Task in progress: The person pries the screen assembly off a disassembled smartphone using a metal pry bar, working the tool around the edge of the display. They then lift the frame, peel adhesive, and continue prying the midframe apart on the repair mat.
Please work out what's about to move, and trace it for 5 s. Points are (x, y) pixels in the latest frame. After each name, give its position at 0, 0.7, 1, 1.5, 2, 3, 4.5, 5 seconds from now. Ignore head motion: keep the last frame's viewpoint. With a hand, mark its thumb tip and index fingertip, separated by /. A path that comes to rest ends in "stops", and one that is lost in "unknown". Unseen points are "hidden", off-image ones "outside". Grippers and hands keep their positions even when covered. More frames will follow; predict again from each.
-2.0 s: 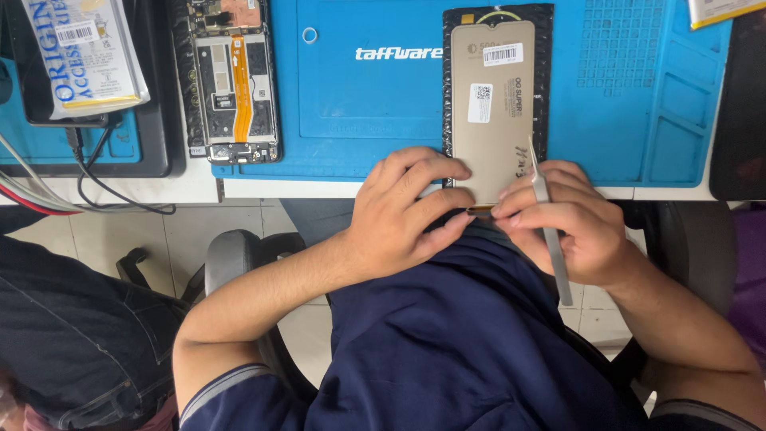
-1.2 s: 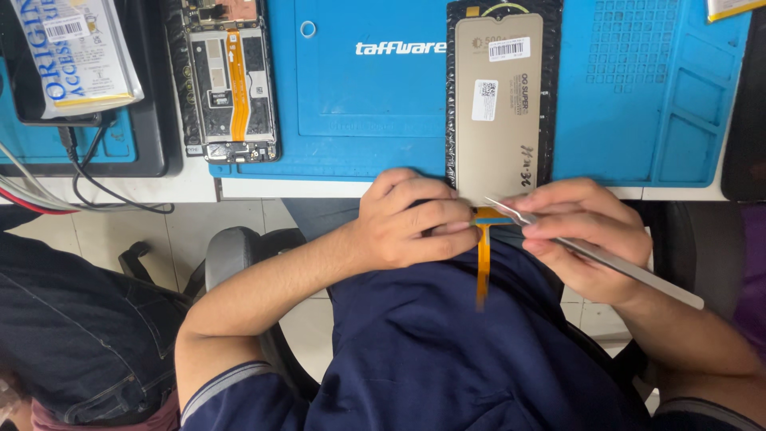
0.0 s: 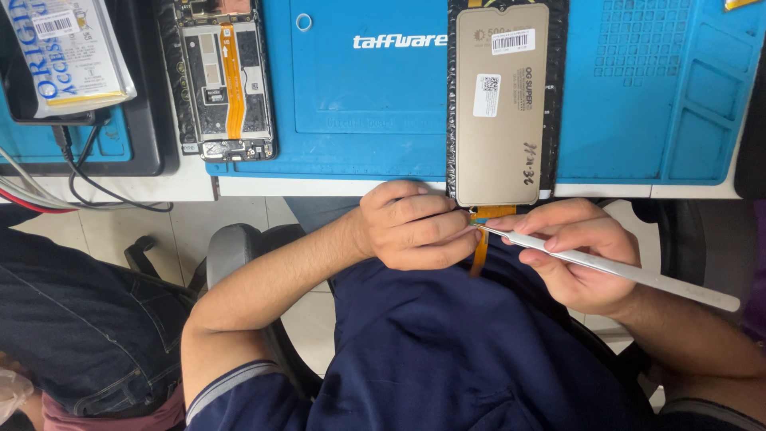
silver tweezers: (606, 266) (632, 263) (634, 285) (622, 330) (670, 355) (635, 374) hidden hidden
phone screen assembly with orange flex cable: (500, 105) (508, 101) (510, 109) (516, 111) (544, 119) (540, 154) (519, 152) (530, 156)
left hand: (463, 220)/(472, 232) (472, 230)/(477, 240) (471, 231)/(476, 244) (480, 243)/(480, 250) (494, 247)/(503, 263) (497, 270)/(505, 282) (488, 248)/(493, 257) (492, 255)/(503, 262)
right hand: (527, 254)/(550, 239) (540, 252)/(565, 236) (540, 265)/(563, 253) (523, 287)/(564, 276) (538, 289)/(581, 286) (530, 295)/(566, 300) unknown

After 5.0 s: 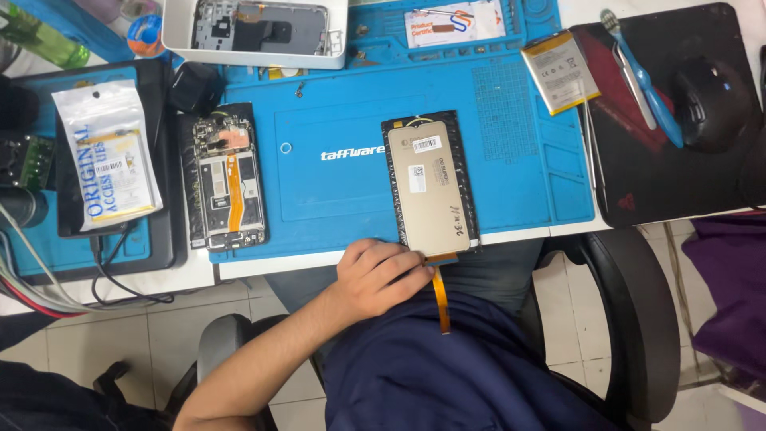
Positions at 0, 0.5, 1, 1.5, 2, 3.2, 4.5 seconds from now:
silver craft knife: hidden hidden (523, 282) (510, 289) (509, 293) (509, 303) (524, 275)
phone screen assembly with orange flex cable: (429, 189) (428, 187) (430, 175) (430, 169) (430, 172) stops
left hand: (423, 267)/(428, 268) (426, 266)/(428, 270) (418, 259)/(426, 263) (416, 258)/(425, 261) (417, 258)/(425, 260) (417, 262)/(425, 263) (424, 254)/(414, 253)

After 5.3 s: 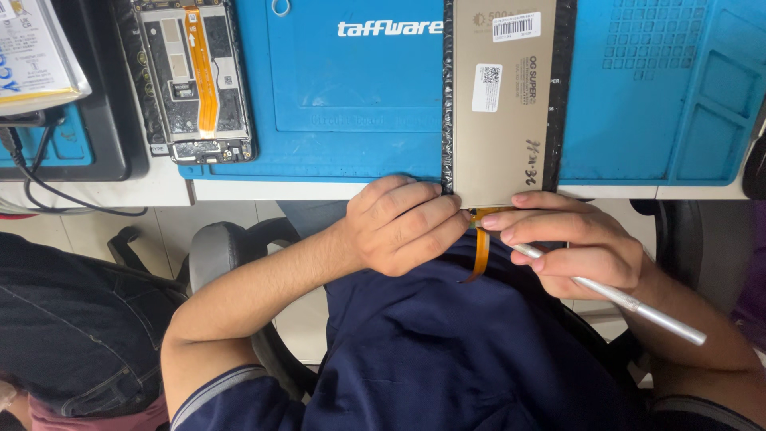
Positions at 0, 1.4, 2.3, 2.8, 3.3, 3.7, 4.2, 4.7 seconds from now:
silver craft knife: (594, 285) (597, 278) (596, 278) (597, 278) (600, 275) (595, 275) (597, 272) (600, 268)

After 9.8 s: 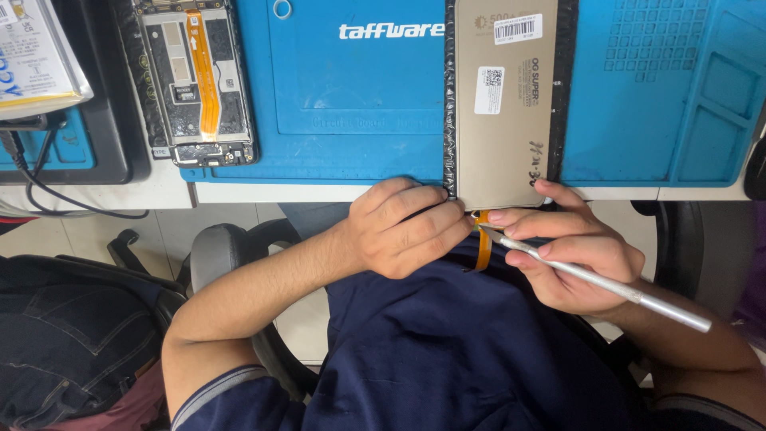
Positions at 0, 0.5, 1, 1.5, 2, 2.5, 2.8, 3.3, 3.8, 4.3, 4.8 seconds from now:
silver craft knife: (596, 279) (603, 277) outside (656, 66) stops
phone screen assembly with orange flex cable: (504, 96) (505, 96) (503, 111) (506, 124) (508, 121) (507, 103) (506, 106) (504, 109) (507, 113) (512, 107) (509, 101)
left hand: (454, 218)/(467, 213) (457, 218)/(466, 214) (481, 230)/(471, 225) (472, 237)/(481, 212) (494, 241)/(474, 168) (473, 213)/(474, 167) (471, 214)/(480, 173) (462, 222)/(471, 154) (496, 229)/(469, 147) (511, 213)/(476, 132) (508, 208)/(473, 128)
right hand: (506, 254)/(546, 250) (518, 257)/(552, 248) (728, 134)/(751, 106) (569, 251)/(566, 182) (529, 245)/(507, 201) (592, 290)/(566, 200) (569, 296)/(518, 196) (557, 263)/(541, 153) (511, 224)/(514, 192) (500, 178)/(497, 157) (493, 182)/(498, 153)

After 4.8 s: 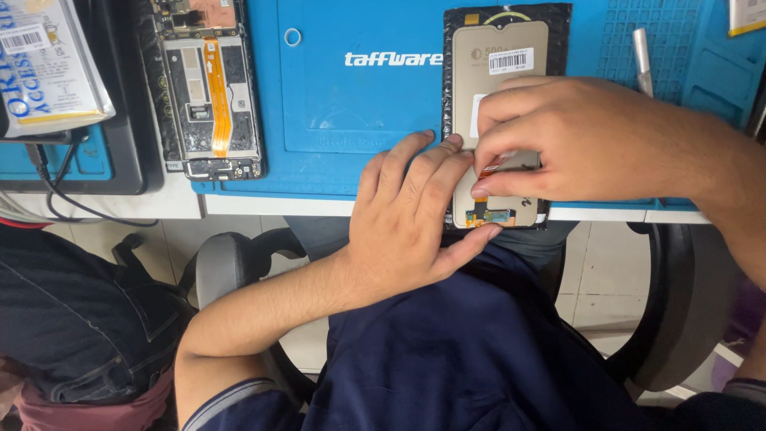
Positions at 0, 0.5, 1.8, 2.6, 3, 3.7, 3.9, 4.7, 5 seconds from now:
left hand: (496, 226)/(461, 150) (496, 224)/(460, 148) (491, 221)/(458, 150) (475, 234)/(458, 171) (453, 217)/(465, 220) (467, 224)/(458, 203) (457, 218)/(478, 218) (448, 218)/(505, 213) (430, 238)/(420, 221)
right hand: (482, 201)/(488, 172) (479, 199)/(489, 170) (478, 193)/(465, 79) (479, 188)/(468, 75) (477, 190)/(461, 77) (483, 184)/(474, 66) (479, 184)/(470, 64) (480, 187)/(471, 69) (483, 188)/(471, 71)

